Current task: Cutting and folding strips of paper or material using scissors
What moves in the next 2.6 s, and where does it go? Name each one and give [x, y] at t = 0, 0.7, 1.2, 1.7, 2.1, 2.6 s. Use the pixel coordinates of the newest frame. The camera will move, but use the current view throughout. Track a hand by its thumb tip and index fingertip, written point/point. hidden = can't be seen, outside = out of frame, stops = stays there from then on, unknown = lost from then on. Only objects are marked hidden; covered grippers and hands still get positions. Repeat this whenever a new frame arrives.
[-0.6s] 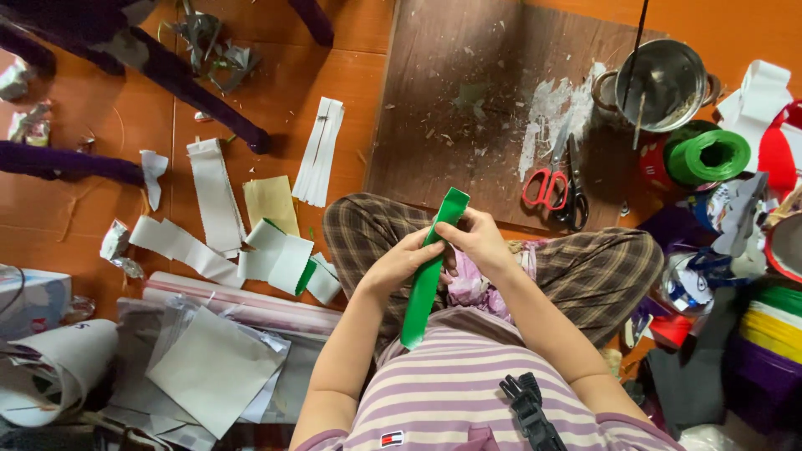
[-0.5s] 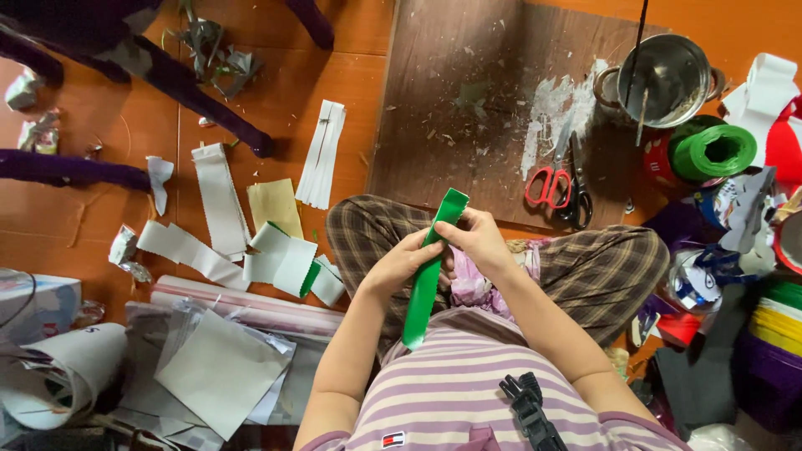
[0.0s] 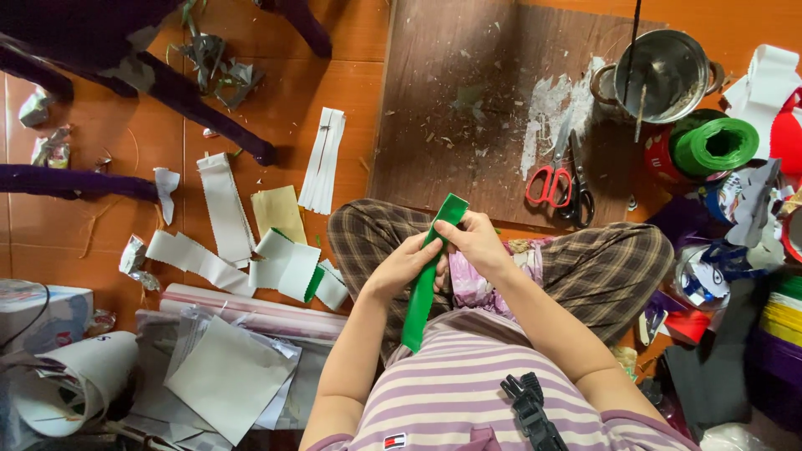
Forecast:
green paper strip: [430, 271] [437, 266] [491, 196] [478, 209] [495, 202] [494, 180]
left hand: [440, 242]/[449, 244] [444, 232]/[452, 244] [465, 253]/[465, 235] [462, 230]/[461, 221] [462, 231]/[462, 234] [433, 223]/[439, 217]
right hand: [428, 226]/[434, 237] [433, 229]/[438, 232] [468, 204]/[472, 205] [452, 214]/[457, 219] [465, 197]/[472, 203] [474, 186]/[478, 191]

